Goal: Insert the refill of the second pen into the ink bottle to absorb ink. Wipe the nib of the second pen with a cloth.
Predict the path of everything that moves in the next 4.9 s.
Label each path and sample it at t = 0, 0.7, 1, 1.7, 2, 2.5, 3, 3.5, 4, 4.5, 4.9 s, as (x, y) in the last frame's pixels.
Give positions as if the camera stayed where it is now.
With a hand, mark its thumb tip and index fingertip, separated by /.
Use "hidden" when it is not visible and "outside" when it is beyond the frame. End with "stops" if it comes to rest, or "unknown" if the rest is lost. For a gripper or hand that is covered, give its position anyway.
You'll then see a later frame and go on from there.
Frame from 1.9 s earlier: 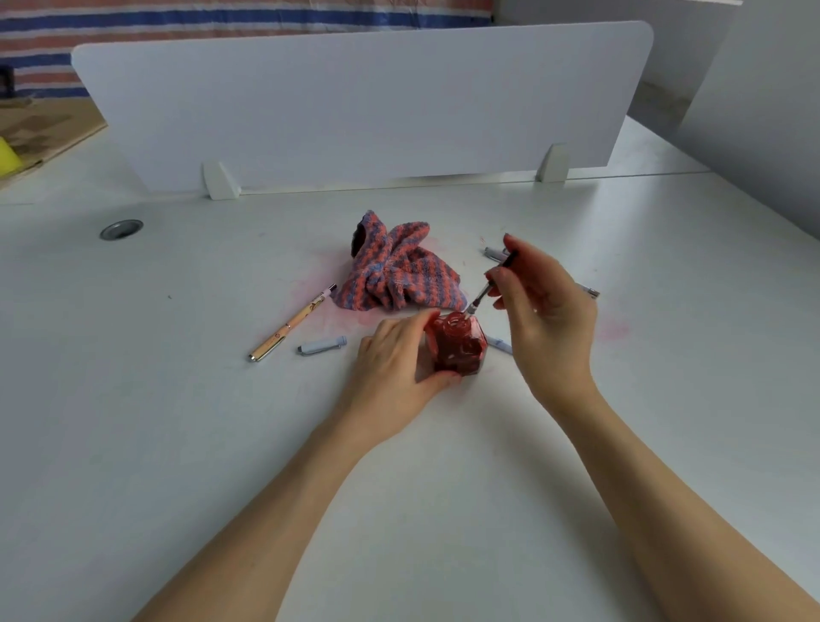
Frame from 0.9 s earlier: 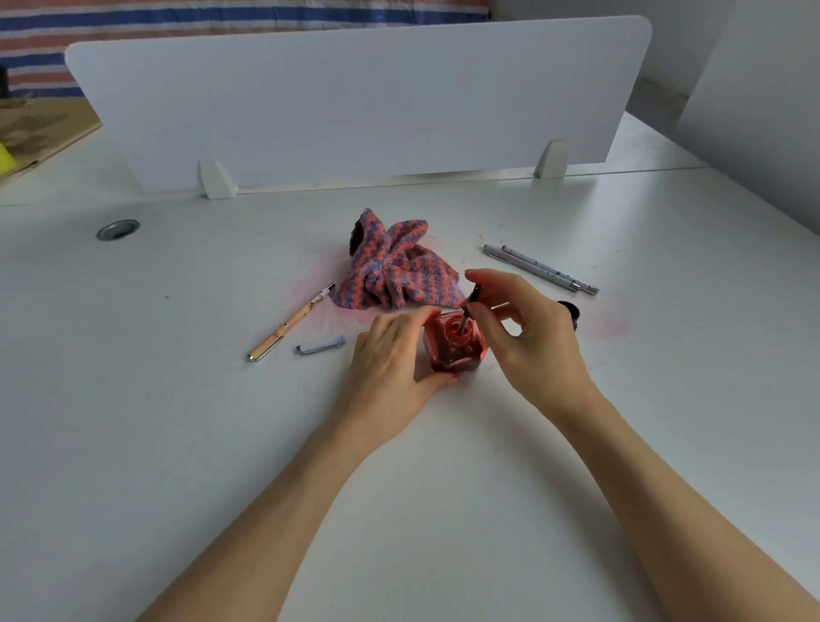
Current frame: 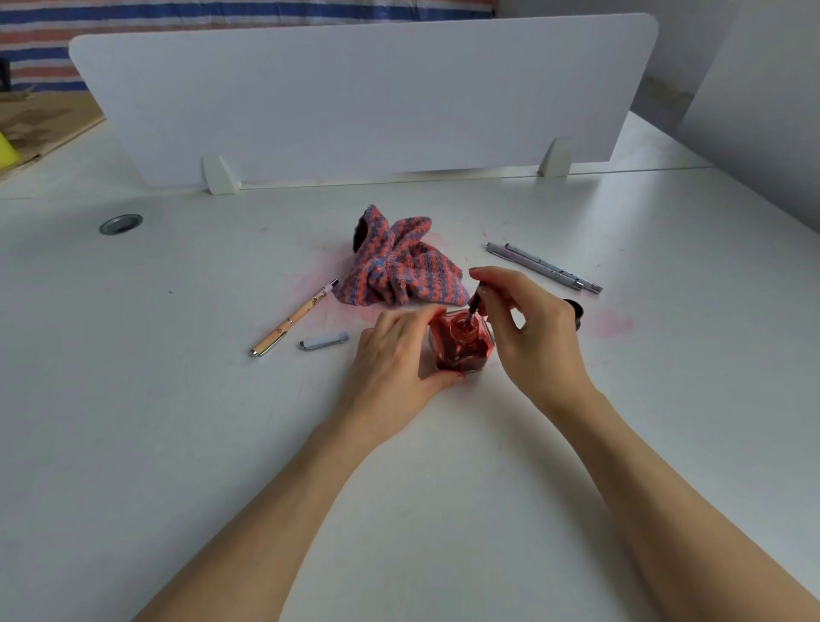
red and blue striped cloth: (400, 264) (400, 264) (400, 264) (400, 264) (400, 264) (413, 258) (430, 271) (433, 276) (433, 278) (429, 280) (426, 278)
pen refill with nib and black plunger: (473, 309) (472, 308) (474, 307) (502, 284) (492, 246) (466, 253) (450, 253) (456, 265) (461, 265) (464, 263) (467, 255)
left hand: (465, 374)/(446, 304) (466, 377)/(448, 303) (464, 376)/(447, 304) (473, 376)/(446, 306) (390, 286)/(376, 274) (383, 235)/(380, 232) (423, 269)/(421, 257) (427, 266)/(419, 272) (423, 264)/(414, 278) (418, 263)/(411, 279) (406, 248)/(393, 278)
right hand: (488, 288)/(472, 271) (484, 292)/(472, 268) (491, 288)/(475, 271) (534, 247)/(529, 219) (539, 230)/(536, 216) (506, 245)/(503, 239) (487, 239)/(485, 233) (472, 253)/(469, 259) (476, 260)/(471, 263) (479, 265)/(475, 260) (483, 258)/(479, 254)

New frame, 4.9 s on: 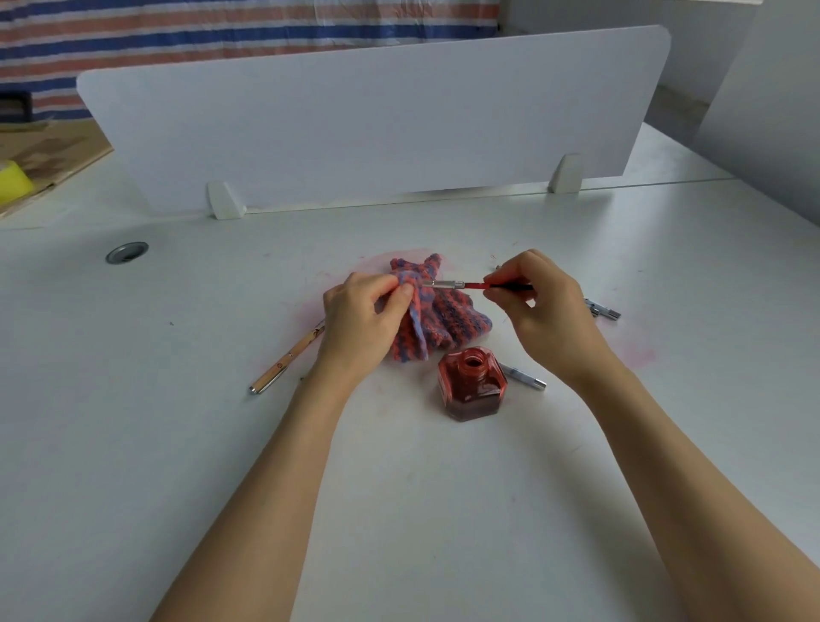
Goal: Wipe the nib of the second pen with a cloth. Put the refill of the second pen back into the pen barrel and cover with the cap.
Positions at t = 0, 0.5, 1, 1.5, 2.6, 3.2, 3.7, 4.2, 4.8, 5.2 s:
red and blue striped cloth: (430, 310) (428, 302) (431, 303) (406, 309) stops
pen refill with nib and black plunger: (474, 285) (476, 286) (448, 267) (452, 310) (452, 367) (436, 372) (429, 376) (431, 380) (429, 380) (439, 380)
pale lavender pen barrel: (521, 377) (521, 377) (521, 377) (540, 332) (516, 366) (489, 379) (487, 382) stops
left hand: (409, 280)/(397, 309) (419, 272)/(416, 253) (418, 277)/(416, 269) (417, 321)/(415, 313) (422, 368)/(423, 355) (422, 356)/(419, 353) (450, 386)/(430, 348) (440, 384)/(427, 360) (440, 388)/(428, 357) (444, 379)/(435, 359)
right hand: (491, 288)/(487, 285) (493, 279)/(485, 281) (517, 331)/(510, 307) (551, 340)/(546, 335) (528, 362)/(515, 351) (518, 365)/(500, 371) (518, 368)/(504, 377) stops

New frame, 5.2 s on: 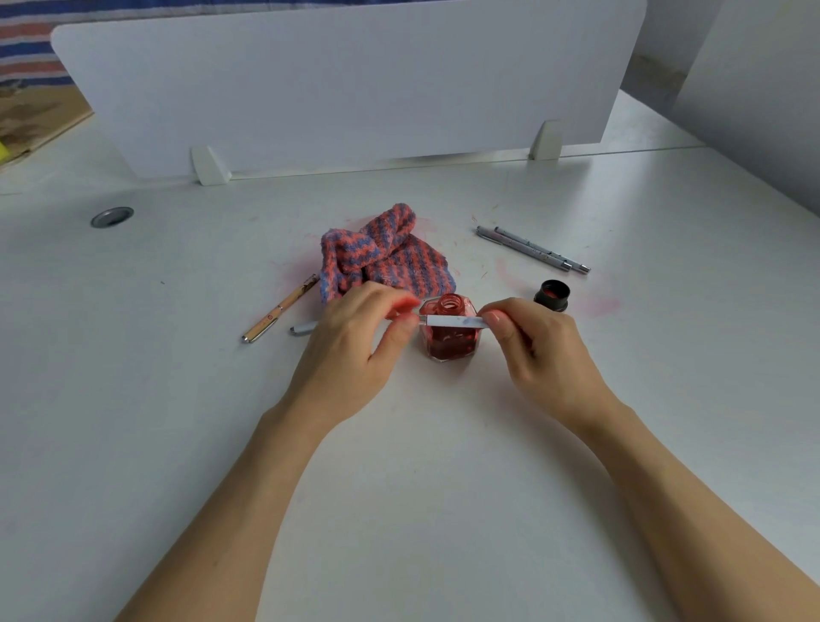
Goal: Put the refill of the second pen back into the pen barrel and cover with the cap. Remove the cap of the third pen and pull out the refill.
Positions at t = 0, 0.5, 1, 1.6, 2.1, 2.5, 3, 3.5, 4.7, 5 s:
pale lavender pen barrel: (461, 322) (457, 329) (463, 321) (458, 325) (453, 319) (457, 308) (272, 256) (296, 272) stops
pale lavender pen cap: (304, 330) (304, 330) (329, 327) (360, 323) (396, 322) (401, 313) (249, 294) hidden (264, 311) (264, 311)
white patterned pen barrel: (561, 259) (561, 259) (561, 259) (561, 259) (561, 259) (561, 259) (561, 259) (570, 248) (458, 316) (473, 307)
white patterned pen cap: (514, 237) (514, 237) (514, 237) (514, 237) (514, 237) (514, 237) (514, 237) (531, 218) hidden hidden
pen refill with nib and black plunger: hidden hidden hidden hidden hidden hidden hidden hidden (404, 322) (419, 311)
left hand: (422, 315)/(415, 302) (415, 317)/(408, 324) (340, 314)/(318, 293) (361, 326)/(362, 317) (394, 321)/(403, 308) (402, 306)/(404, 302) (244, 294)/(247, 300) (255, 295)/(253, 298) (440, 334)/(415, 308) (415, 353)/(384, 318)
right hand: (491, 308)/(476, 318) (485, 309)/(477, 327) (491, 306)/(487, 329) (487, 311)/(478, 325) (479, 310)/(464, 307) (491, 293)/(471, 277) (582, 262)/(582, 250) (593, 259)/(589, 260) (498, 309)/(490, 301) (509, 308)/(500, 298)

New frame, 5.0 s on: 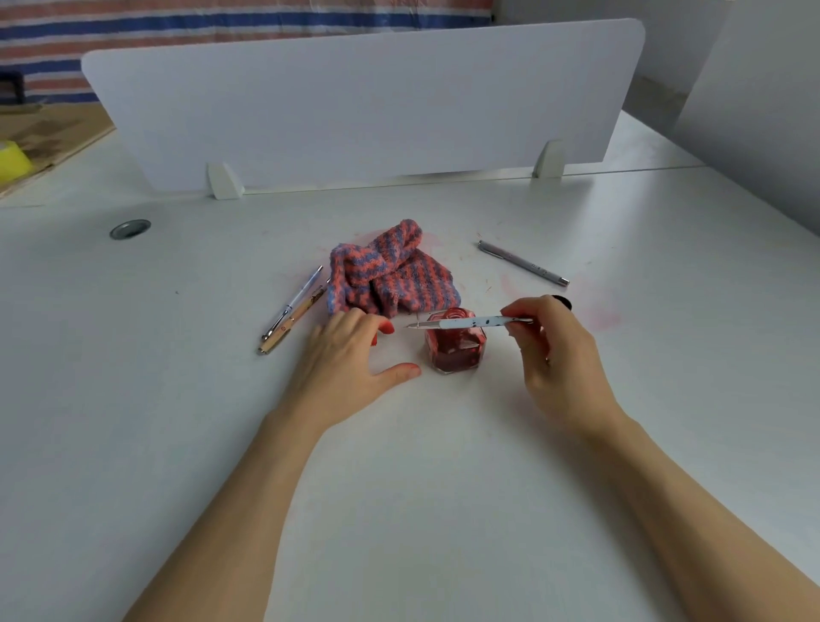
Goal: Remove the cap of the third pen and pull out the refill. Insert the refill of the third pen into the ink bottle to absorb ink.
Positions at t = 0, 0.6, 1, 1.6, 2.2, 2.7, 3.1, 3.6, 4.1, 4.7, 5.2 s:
white patterned pen barrel: (478, 322) (464, 330) (475, 337) (468, 333) (475, 327) (473, 331) (482, 333) (510, 310) (499, 344) stops
pen refill with nib and black plunger: (425, 324) (420, 334) (431, 342) (424, 337) (428, 335) (429, 337) (437, 340) (443, 309) (457, 317) (497, 294) (498, 290)
left hand: (420, 365)/(390, 330) (407, 321)/(399, 339) (420, 330)/(412, 343) (415, 324)/(405, 336) (417, 326)/(407, 338) (417, 326)/(409, 337) (420, 331)/(414, 345) (395, 317)/(397, 341) (413, 322)/(411, 346) (450, 335)/(425, 300) (470, 359)/(432, 313)
right hand: (512, 323)/(503, 312) (496, 330)/(490, 330) (514, 313)/(491, 320) (512, 301)/(486, 317) (516, 315)/(502, 298) (509, 325)/(510, 275) (526, 321)/(507, 306) (533, 313)/(529, 309) (504, 316)/(494, 286) (530, 280)/(524, 266) (526, 263)/(539, 216)

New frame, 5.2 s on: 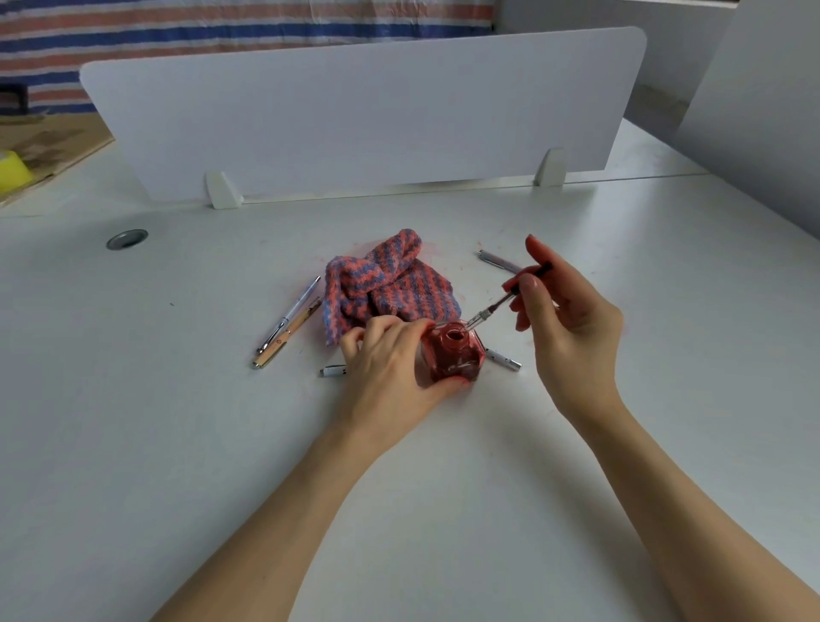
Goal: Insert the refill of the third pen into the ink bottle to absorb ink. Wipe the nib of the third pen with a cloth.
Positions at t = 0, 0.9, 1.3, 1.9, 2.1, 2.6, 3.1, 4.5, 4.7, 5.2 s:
red and blue striped cloth: (391, 285) (391, 285) (391, 285) (391, 285) (391, 285) (391, 285) (391, 285) (428, 285) stops
pen refill with nib and black plunger: (498, 304) (471, 331) (472, 329) (476, 327) (478, 324) (477, 323) (480, 304) (459, 257) (452, 259) (459, 260)
left hand: (470, 374)/(432, 326) (476, 379)/(437, 324) (478, 379)/(438, 325) (479, 381)/(439, 325) (481, 384)/(441, 326) (482, 384)/(442, 327) (477, 379)/(439, 331) (424, 272)/(426, 244) (425, 275)/(423, 248) (437, 264)/(429, 256)
right hand: (528, 276)/(541, 228) (477, 319)/(472, 264) (480, 317)/(472, 264) (487, 307)/(462, 283) (489, 305)/(464, 286) (489, 301)/(463, 283) (503, 269)/(487, 242) (497, 244)/(486, 239) (485, 240)/(477, 237) (466, 249)/(463, 254)

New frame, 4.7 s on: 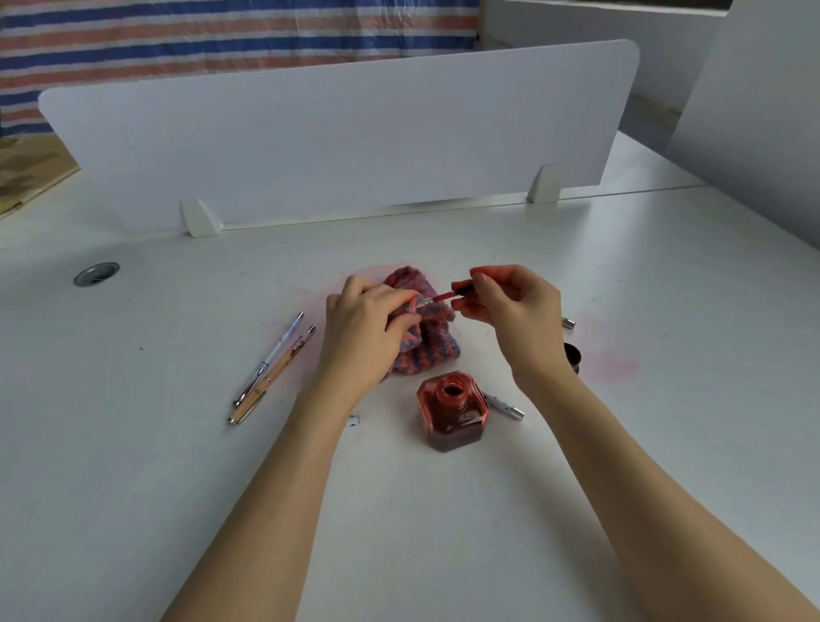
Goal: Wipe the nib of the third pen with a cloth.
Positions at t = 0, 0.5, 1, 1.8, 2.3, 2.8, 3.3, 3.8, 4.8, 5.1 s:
red and blue striped cloth: (422, 326) (421, 331) (409, 327) (430, 338) (422, 341) (412, 339) (402, 327) (425, 341) (390, 344) (390, 344)
white patterned pen barrel: (501, 405) (501, 405) (501, 405) (501, 405) (501, 405) (501, 405) (501, 405) (501, 405) (510, 377) (506, 382)
pen refill with nib and black plunger: (445, 296) (453, 298) (473, 295) (456, 300) (461, 301) (462, 292) (466, 290) (459, 293) (407, 401) (405, 398)
left hand: (416, 312)/(413, 282) (428, 303)/(420, 292) (390, 277)/(386, 274) (441, 302)/(437, 293) (426, 298)/(428, 291) (412, 286)/(409, 286) (364, 261)/(360, 255) (433, 288)/(431, 277) (373, 406)/(379, 397) (373, 402)/(378, 393)
right hand: (480, 275)/(471, 272) (459, 287)/(457, 290) (479, 279)/(478, 309) (456, 288)/(454, 303) (463, 299)/(459, 298) (468, 280)/(470, 298) (473, 279)/(471, 298) (475, 283)/(462, 294) (542, 383)/(537, 382) (535, 384)/(526, 382)

